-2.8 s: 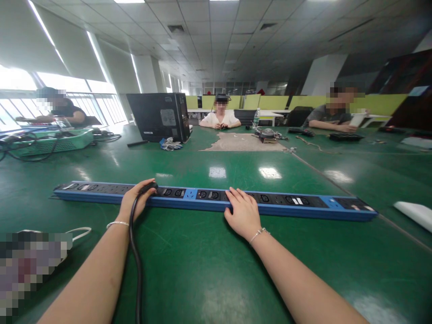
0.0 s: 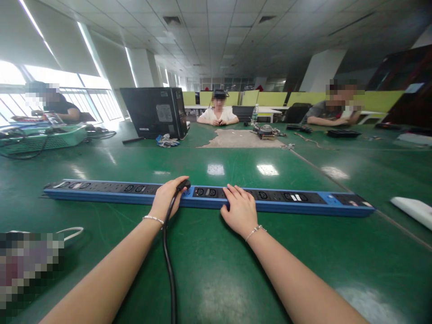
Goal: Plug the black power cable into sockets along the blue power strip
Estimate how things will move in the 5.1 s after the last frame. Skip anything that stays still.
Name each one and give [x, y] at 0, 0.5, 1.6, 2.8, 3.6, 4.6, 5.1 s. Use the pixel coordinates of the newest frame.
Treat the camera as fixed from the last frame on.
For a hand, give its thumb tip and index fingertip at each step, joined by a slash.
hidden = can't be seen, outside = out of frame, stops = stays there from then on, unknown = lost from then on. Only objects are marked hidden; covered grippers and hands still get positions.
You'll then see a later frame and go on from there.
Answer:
black power cable: [165, 243] [168, 247] [166, 241] [207, 244] [214, 245] [219, 244] [220, 248]
left hand: [186, 187]/[188, 179] [187, 193]/[191, 184] [190, 186]/[190, 176] [224, 190]/[226, 182] [221, 196]/[225, 188] [218, 199]/[219, 188] [221, 198]/[219, 189]

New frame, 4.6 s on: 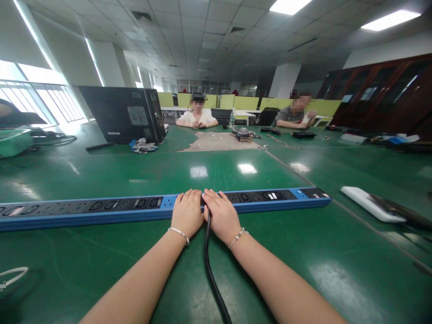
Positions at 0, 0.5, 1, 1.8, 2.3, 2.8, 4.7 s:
black power cable: [207, 254] [207, 258] [237, 251] [276, 255] [275, 260] [277, 261] hidden
left hand: [203, 206]/[203, 194] [205, 204]/[203, 195] [214, 211]/[202, 193] stops
right hand: [207, 206]/[200, 197] [206, 202]/[200, 194] [236, 187]/[233, 178] [258, 196]/[252, 188] [259, 201]/[252, 189] [258, 193]/[258, 192] unknown

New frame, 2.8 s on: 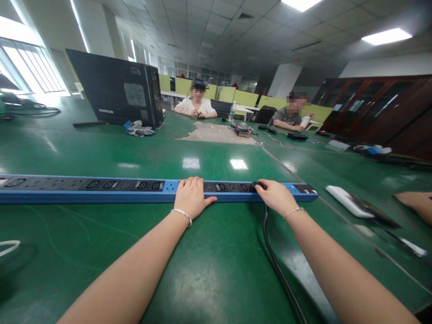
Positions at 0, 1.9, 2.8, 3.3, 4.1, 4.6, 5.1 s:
black power cable: [269, 246] hidden [313, 259] [321, 260] [351, 260] [332, 264] [330, 264]

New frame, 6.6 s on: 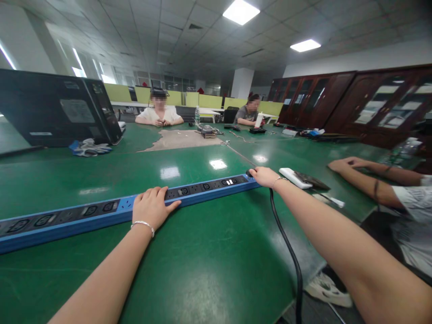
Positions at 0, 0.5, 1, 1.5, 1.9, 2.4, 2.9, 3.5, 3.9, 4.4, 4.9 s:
black power cable: [285, 236] [278, 234] [278, 234] [277, 234] [276, 235] [275, 235] [276, 235] [261, 240] [251, 240] [251, 242] [250, 245]
right hand: [250, 170]/[253, 177] [243, 173]/[248, 178] [242, 176]/[245, 179] [240, 177]/[243, 180] [240, 176]/[245, 181] [241, 177]/[244, 181] [241, 175]/[247, 179] [222, 172]/[228, 181] [215, 176]/[223, 181] [215, 178]/[223, 183] [212, 182]/[218, 186]

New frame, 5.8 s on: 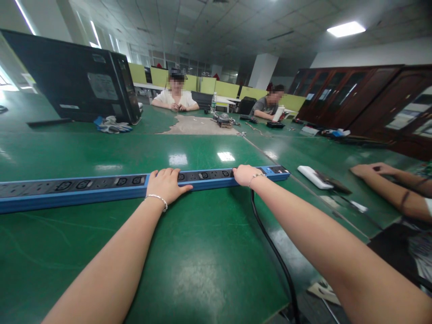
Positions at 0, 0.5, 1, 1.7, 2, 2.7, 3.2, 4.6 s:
black power cable: [266, 232] [275, 226] [228, 234] [225, 232] [223, 233] [217, 240] [213, 238] [201, 233]
left hand: [192, 185]/[180, 171] [193, 185]/[180, 172] [192, 185]/[180, 172] [192, 186]/[179, 173] [192, 186]/[180, 173] [190, 183]/[180, 173] [191, 185]/[191, 164] [203, 171]/[194, 172]
right hand: [233, 170]/[237, 175] [244, 152]/[249, 160] [195, 169]/[202, 174] [191, 170]/[196, 172] [192, 170]/[196, 173] [190, 179]/[192, 177] [188, 173]/[192, 178] [215, 175]/[210, 172]

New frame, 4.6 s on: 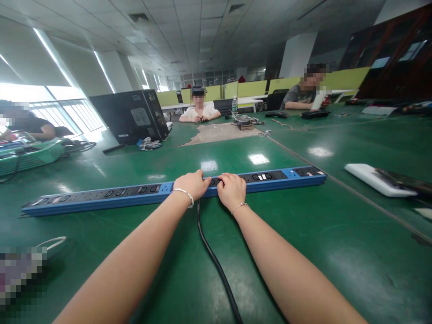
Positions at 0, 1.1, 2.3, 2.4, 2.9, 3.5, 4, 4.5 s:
black power cable: [205, 242] [151, 239] [146, 239] [148, 238] [150, 236] [151, 238] [150, 232] [149, 230]
left hand: [206, 179]/[201, 180] [155, 161]/[153, 162] [165, 181]/[161, 183] stops

